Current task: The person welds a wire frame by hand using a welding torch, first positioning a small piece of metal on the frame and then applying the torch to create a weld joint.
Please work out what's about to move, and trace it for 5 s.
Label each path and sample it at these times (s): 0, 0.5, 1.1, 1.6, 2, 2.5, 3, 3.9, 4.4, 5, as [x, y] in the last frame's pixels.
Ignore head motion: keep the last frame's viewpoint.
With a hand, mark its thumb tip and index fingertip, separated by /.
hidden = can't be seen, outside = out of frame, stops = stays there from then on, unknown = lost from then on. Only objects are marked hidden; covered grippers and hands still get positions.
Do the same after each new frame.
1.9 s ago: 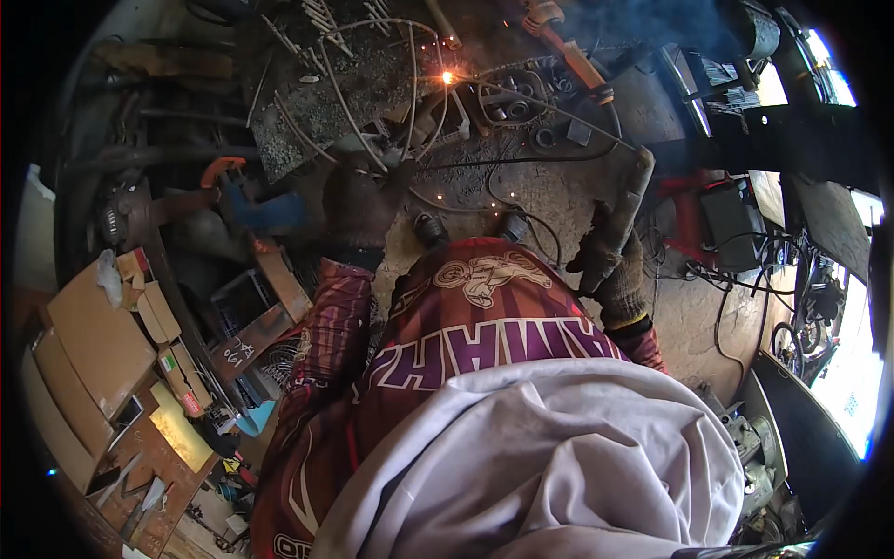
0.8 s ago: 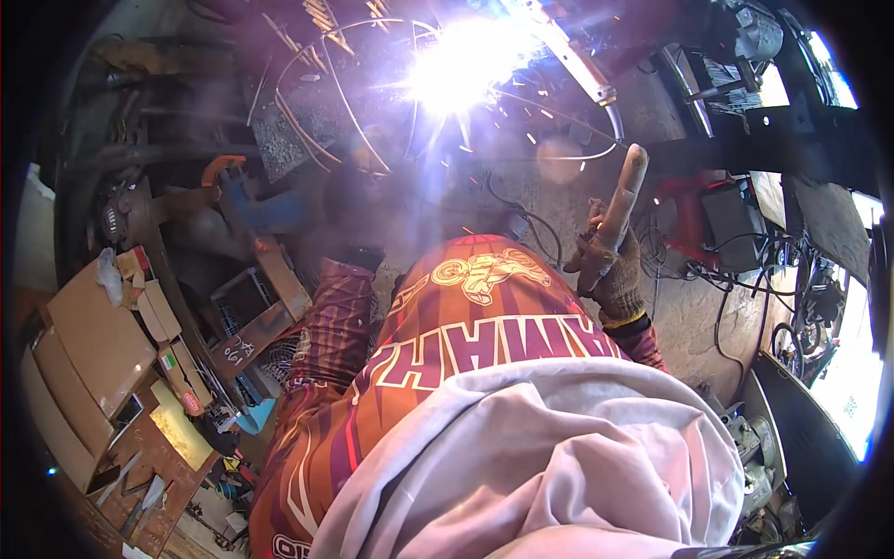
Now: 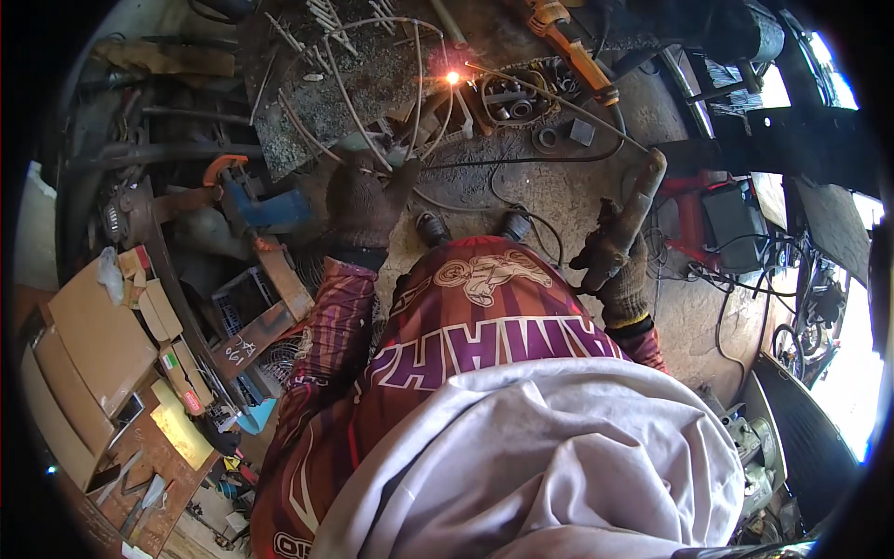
welding torch (electrode holder with rod): [631, 217] [643, 215] [608, 261] [434, 306] [428, 299] [417, 302] [412, 320] [397, 301] [390, 300] [395, 306]
left hand: [417, 165]/[385, 169] [418, 165]/[387, 165] [319, 209]/[303, 195] [344, 311]/[342, 305] [337, 290]/[337, 285] [334, 298]/[334, 293] [336, 295]/[335, 291] [335, 299]/[333, 295] stops
right hand: [595, 234]/[603, 218] [605, 229]/[611, 202] [544, 266]/[606, 206] [427, 317]/[448, 285] [424, 312]/[443, 283] [427, 316]/[435, 284] [421, 323]/[425, 299] [420, 316]/[418, 284] [415, 312]/[407, 286] [414, 321]/[415, 294]

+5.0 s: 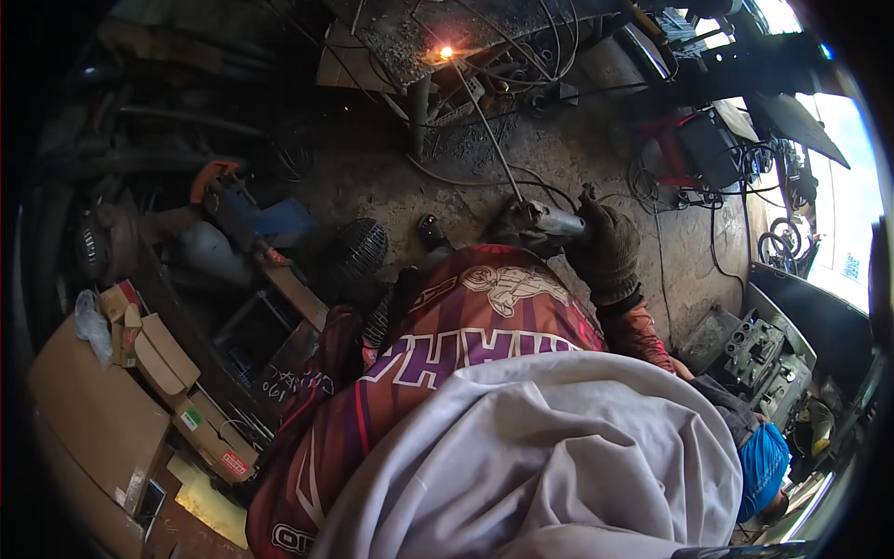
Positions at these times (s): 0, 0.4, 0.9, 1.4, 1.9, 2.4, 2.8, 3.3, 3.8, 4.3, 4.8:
welding torch (electrode holder with rod): [548, 219] [551, 215] [550, 208] [577, 221] [580, 219] [643, 227] [642, 239] [658, 226] [774, 125] [756, 29] [730, 21]
left hand: [388, 289]/[378, 289] [388, 285]/[378, 288] [387, 284]/[378, 283] [386, 268]/[378, 268] [386, 285]/[379, 282] [450, 95]/[444, 83] outside outside outside [380, 38]/[356, 34] [407, 188]/[388, 189]
right hand: [565, 233]/[579, 194] [566, 232]/[579, 191] [568, 229]/[584, 184] [572, 230]/[597, 192] [574, 230]/[600, 197] [622, 231]/[641, 220] [630, 247]/[648, 237] [648, 233]/[663, 225] [777, 132]/[775, 128] [740, 17]/[753, 33] [717, 12]/[733, 27]

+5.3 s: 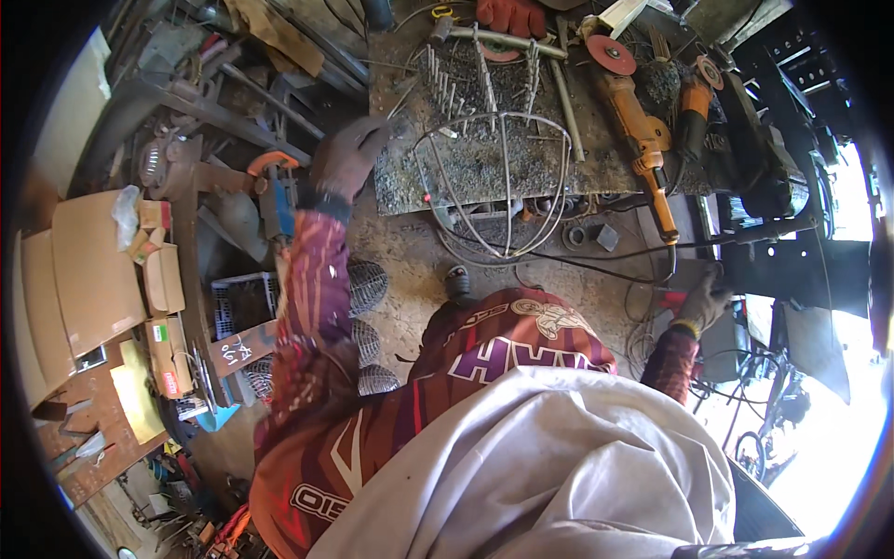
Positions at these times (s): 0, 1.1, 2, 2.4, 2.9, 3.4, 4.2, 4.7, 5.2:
small white chalk stick: hidden hidden [437, 118] [569, 249] [639, 223] [652, 257] [650, 233] [609, 207] [588, 200]
left hand: [383, 135]/[380, 125] [437, 127]/[440, 121] [431, 117]/[426, 113] [553, 241]/[556, 235] [561, 106]/[559, 95] [531, 138]/[529, 122] [488, 106]/[473, 81] [466, 112]/[462, 105] [482, 104]/[465, 82]
right hand: [712, 268]/[723, 278] [626, 310]/[645, 308] [624, 296]/[644, 289] [572, 256]/[574, 225] [635, 243]/[623, 229] [648, 264]/[643, 242] [649, 243]/[646, 219] [612, 212]/[609, 193] [590, 209]/[592, 190]

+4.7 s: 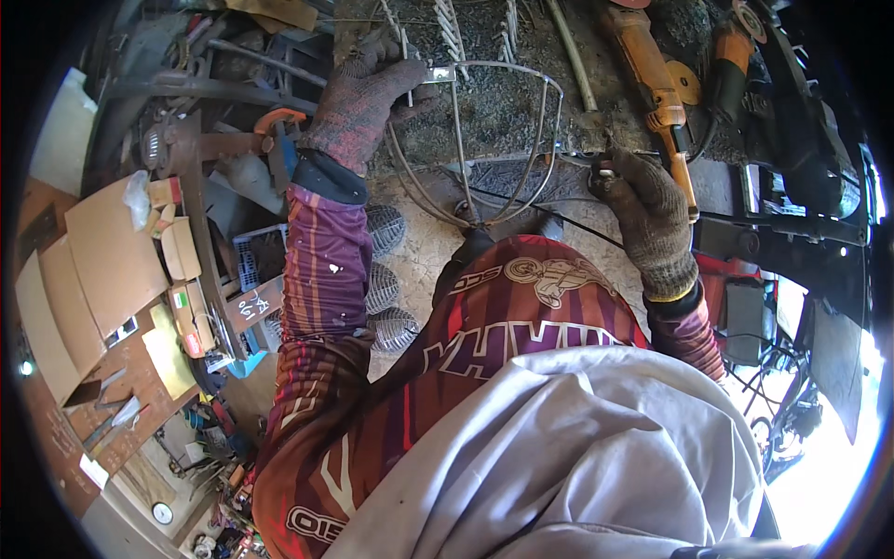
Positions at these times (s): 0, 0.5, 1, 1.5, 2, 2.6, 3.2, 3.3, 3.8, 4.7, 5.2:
small flat metal piece: [440, 74] [452, 71] [453, 68] [449, 69] [457, 69] [445, 88] [447, 98] [447, 100] [449, 109] stops
small white chalk stick: [605, 173] [575, 164] [522, 109] [455, 66] [482, 71] [515, 78] [517, 88] [518, 89] [519, 97] [472, 112] [492, 113]
left hand: [417, 66]/[419, 56] [434, 55]/[420, 30] [443, 49]/[425, 20] [445, 44]/[429, 33] [446, 49]/[429, 27] [431, 72]/[409, 39] [431, 72]/[408, 39] [430, 72]/[409, 39] [432, 94]/[410, 59] stops
right hand: [608, 179]/[606, 155] [575, 176]/[581, 151] [530, 126]/[531, 93] [478, 88]/[460, 59] [495, 81]/[474, 60] [527, 93]/[527, 61] [464, 104]/[431, 78] [466, 102]/[434, 80] [531, 107]/[524, 72] [485, 122]/[468, 85] [475, 121]/[435, 98]

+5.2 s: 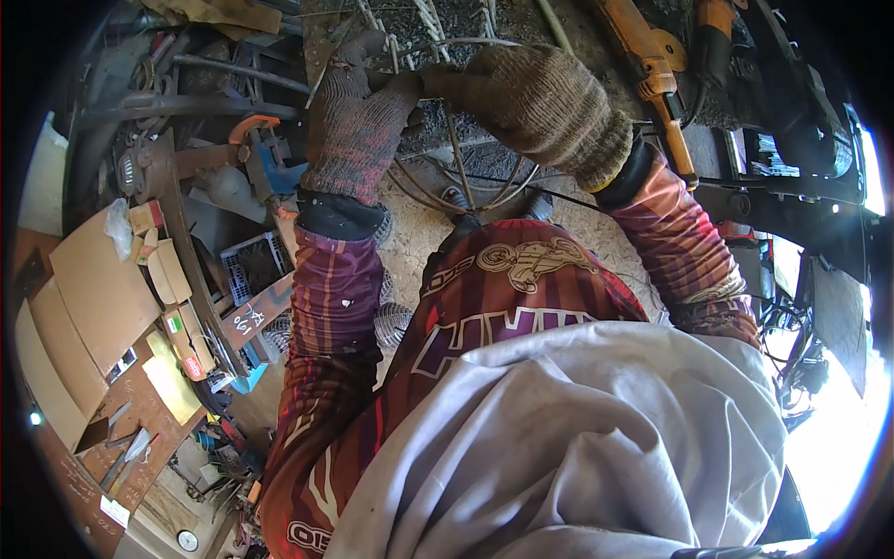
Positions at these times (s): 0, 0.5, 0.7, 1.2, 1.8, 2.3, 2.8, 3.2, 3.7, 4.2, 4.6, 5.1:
small flat metal piece: [437, 92] [435, 93] [440, 113] [442, 111] [443, 125] [444, 137] [444, 132] [446, 142] [447, 154] stops
small white chalk stick: [485, 92] [505, 92] [512, 92] [495, 115] [508, 114] [519, 113] [490, 127] [502, 122] [519, 118] [500, 144] [506, 151] [514, 158]
left hand: [418, 75]/[383, 43] [417, 80]/[385, 48] [420, 98]/[390, 59] [421, 98]/[389, 56] [415, 98]/[389, 62] [425, 123]/[395, 80] [424, 122]/[396, 82] [423, 123]/[389, 84] [424, 144]/[392, 95] [424, 143]/[393, 100] [421, 144]/[391, 102] [427, 149]/[395, 104]
right hand: [467, 102]/[422, 82] [505, 89]/[474, 64] [529, 102]/[517, 68] [507, 125]/[491, 87] [467, 124]/[422, 104] [531, 121]/[519, 82] [510, 137]/[483, 107] [465, 151]/[431, 129] [537, 127]/[517, 87] [513, 156]/[492, 120] [485, 173]/[440, 151] [522, 161]/[494, 129]

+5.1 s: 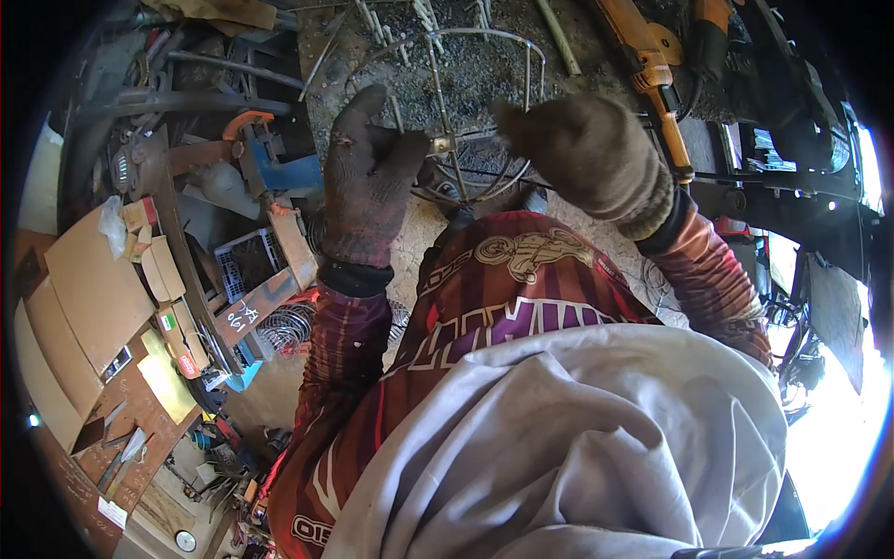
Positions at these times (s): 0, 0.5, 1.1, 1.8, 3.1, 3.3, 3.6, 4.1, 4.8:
small flat metal piece: [441, 144] [451, 156] [451, 160] hidden [448, 176] [448, 174] [449, 170] [449, 164] [457, 178]
small white chalk stick: [509, 148] [517, 156] [502, 158] hidden hidden hidden hidden [537, 183] [525, 205]
left hand: [421, 139]/[389, 94] [424, 152]/[391, 104] [421, 154]/[391, 108] [422, 153]/[392, 111] [428, 161]/[393, 119] [431, 159]/[400, 116] [429, 159]/[398, 117] [427, 164]/[392, 118] [439, 179]/[408, 141]
right hand: [518, 151]/[489, 118] [533, 162]/[512, 126] [523, 172]/[494, 131] [485, 188]/[446, 159] [489, 190]/[458, 172] [485, 188]/[452, 170] [474, 184]/[441, 167] [553, 192]/[550, 167] [535, 219]/[535, 200]

